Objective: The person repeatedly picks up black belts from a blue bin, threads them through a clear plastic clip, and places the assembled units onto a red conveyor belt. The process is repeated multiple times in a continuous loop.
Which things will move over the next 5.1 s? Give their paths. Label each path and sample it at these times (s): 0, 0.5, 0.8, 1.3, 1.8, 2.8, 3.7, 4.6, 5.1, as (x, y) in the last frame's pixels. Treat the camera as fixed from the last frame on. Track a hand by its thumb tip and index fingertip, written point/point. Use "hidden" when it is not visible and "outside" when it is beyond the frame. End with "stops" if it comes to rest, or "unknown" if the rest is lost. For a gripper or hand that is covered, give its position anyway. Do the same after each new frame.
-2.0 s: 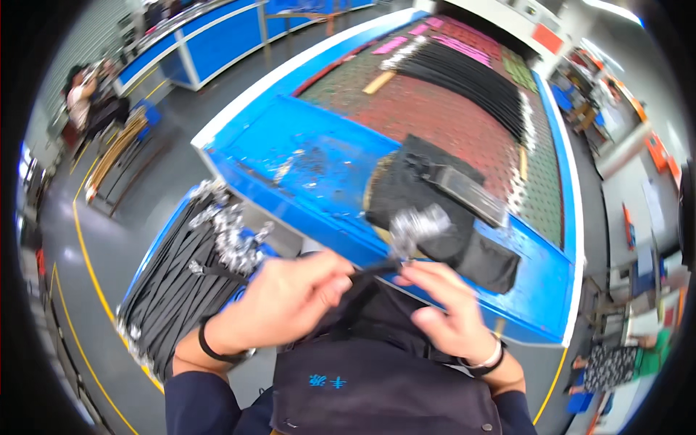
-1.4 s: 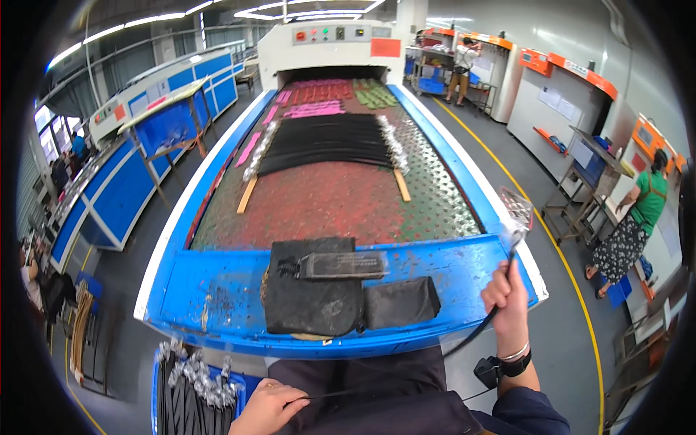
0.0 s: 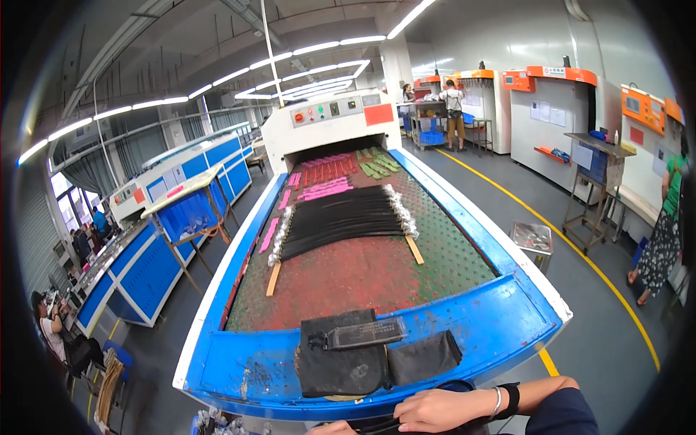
black leather strap with metal clasps: (465, 383) (469, 375) outside (440, 399) (431, 399) (388, 427) (383, 403) (410, 389) (407, 395)
clear plastic edge-paint applicator box: (364, 334) (364, 334) (364, 334) (364, 334) (369, 333) (405, 391) (430, 386) (396, 321) (358, 336)
left hand: outside outside/(354, 433) outside/(341, 433) outside/(310, 431) outside/(304, 429) outside/(352, 430) outside/(344, 428) outside/(331, 429) outside
right hand: (404, 431)/(409, 424) (405, 429)/(410, 423) (406, 423)/(401, 411) (402, 342)/(402, 313) (396, 338)/(398, 314) (457, 385)/(465, 322) (485, 378)/(490, 316) (452, 307)/(445, 278) (418, 334)/(416, 310)

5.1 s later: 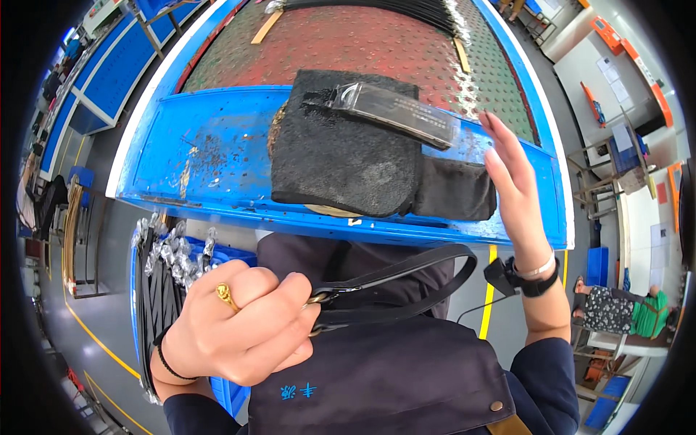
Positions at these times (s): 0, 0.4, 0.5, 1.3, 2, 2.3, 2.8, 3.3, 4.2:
black leather strap with metal clasps: (471, 259) (485, 261) (485, 262) (467, 305) (489, 285) (496, 293) (498, 282) (501, 274) (482, 309)
left hand: (295, 325)/(300, 309) (320, 330)/(330, 309) (334, 334)/(340, 309) (354, 344)/(373, 317) (335, 334)/(357, 317) (324, 328)/(358, 317) (327, 331)/(361, 318) (357, 335)/(367, 311) (367, 343)/(375, 319)
right hand: (482, 156)/(483, 122) (499, 240)/(491, 219) (494, 274)/(481, 242) (453, 375)/(421, 322) (483, 227)/(478, 200) (487, 295)/(473, 247) (490, 332)/(475, 284) (507, 273)/(475, 241) (490, 327)/(448, 266)

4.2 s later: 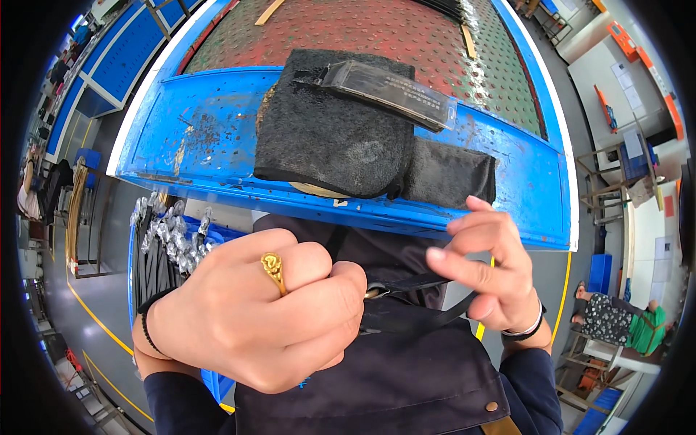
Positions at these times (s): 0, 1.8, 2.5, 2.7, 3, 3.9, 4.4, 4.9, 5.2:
black leather strap with metal clasps: (462, 304) outside outside (221, 2) (179, 19) (425, 40) (429, 46) (461, 21) (486, 31)
clear plastic edge-paint applicator box: (388, 94) (388, 94) (386, 91) (390, 93) (471, 67) (453, 230) (479, 237) (519, 241) (479, 250)
left hand: (333, 329)/(340, 303) (177, 212)/(195, 203) (138, 240)/(143, 223) (131, 245)/(142, 229) (142, 245)/(139, 233) (278, 246)/(288, 218) (289, 241)/(296, 215) (275, 253)/(289, 226) (282, 263)/(302, 236)
right hand: (472, 326)/(431, 254) (460, 213)/(460, 189) (432, 139)/(446, 88) (435, 134)/(449, 94) (555, 101)/(524, 77) (582, 303)/(590, 162) (576, 313)/(598, 185) (611, 281)/(604, 174) (592, 295)/(581, 162)

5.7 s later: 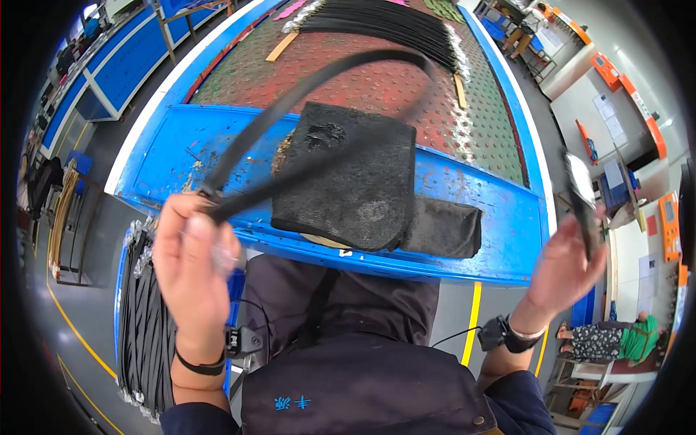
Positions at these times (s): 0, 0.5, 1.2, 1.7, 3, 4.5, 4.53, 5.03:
black leather strap with metal clasps: (422, 62) (269, 4) (492, 26) (502, 22) (478, 30) (499, 164) (501, 167) (487, 124)
clear plastic edge-paint applicator box: (582, 201) (402, 155) stops
left hand: (195, 221)/(207, 205) (158, 239)/(166, 224) (337, 296)/(349, 303) (343, 304)/(355, 312) (343, 296)/(349, 312) (350, 307)/(340, 293) (351, 309)/(341, 296) (327, 309)/(324, 298)
right hand: (601, 247)/(594, 205) (426, 176)/(442, 145) (408, 350)/(403, 313) (424, 383)/(403, 332) (448, 275)/(451, 248) (449, 345)/(439, 306) (443, 345)/(432, 307) (505, 296)/(495, 273)

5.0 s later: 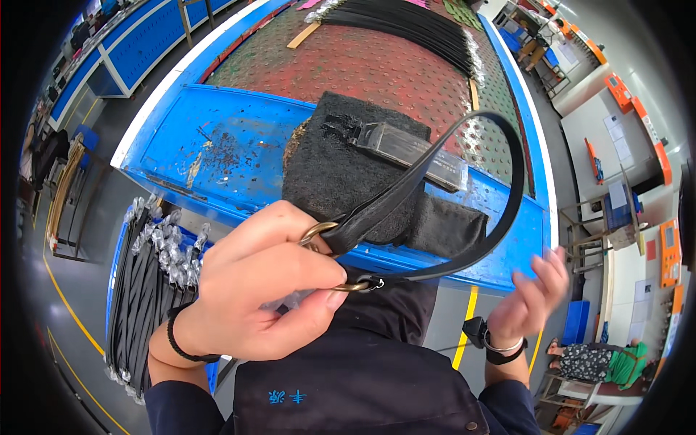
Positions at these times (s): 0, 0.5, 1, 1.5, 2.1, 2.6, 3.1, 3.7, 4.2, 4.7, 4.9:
black leather strap with metal clasps: (507, 126) (545, 145) (549, 150) (527, 115) (618, 181) (562, 233) (544, 246) (553, 166) (508, 271) (457, 280) (472, 306)
clear plastic edge-paint applicator box: (413, 154) (413, 154) (413, 154) (413, 154) (413, 154) (413, 154) (413, 154) (413, 154) (413, 154) (471, 173) (516, 245)
left hand: (334, 296)/(332, 284) (348, 307)/(360, 294) (364, 316)/(371, 304) (333, 277)/(320, 255) (376, 231)/(377, 258) (372, 337)/(367, 261) (335, 301)/(355, 284) (249, 262)/(239, 243) (240, 302)/(255, 279) (275, 307)/(289, 296) (310, 313)/(320, 303)
right hand: (506, 300)/(498, 277) (472, 333)/(464, 296) (436, 339)/(427, 295) (464, 265)/(469, 240) (487, 277)/(502, 256) (464, 281)/(470, 260) (450, 303)/(463, 262) (476, 239)/(477, 220) (460, 198)/(473, 157) (530, 198)/(519, 167) (576, 265)/(556, 209)

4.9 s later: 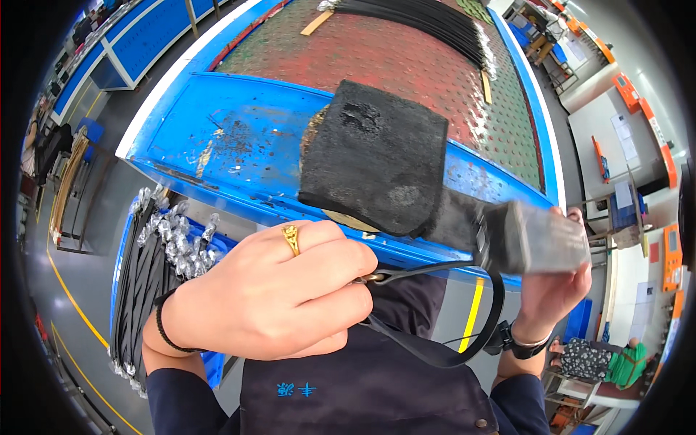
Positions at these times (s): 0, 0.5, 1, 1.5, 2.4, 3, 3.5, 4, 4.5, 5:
black leather strap with metal clasps: (498, 299) (504, 341) (500, 342) (507, 329) (510, 289) (466, 251) (518, 215) (524, 230) (509, 235) (508, 299)
clear plastic edge-paint applicator box: (535, 239) (505, 286) (512, 292) (542, 282) (548, 217) (421, 123) stops
left hand: (333, 308)/(346, 297) (364, 326)/(379, 316) (354, 317)/(375, 311) (364, 322)/(377, 307) (347, 328)/(348, 303) (257, 307)/(258, 289) (355, 281)/(368, 285) (371, 309)/(389, 296) (363, 299)/(379, 291) (327, 304)/(366, 300)
right hand: (590, 261)/(571, 206) (570, 300)/(562, 222) (565, 320)/(573, 239) (598, 301)/(587, 234) (599, 240)/(580, 191) (482, 192)/(490, 163) (460, 372)/(461, 299) (418, 374)/(422, 306) (529, 359)/(510, 279) (503, 271)/(495, 240)

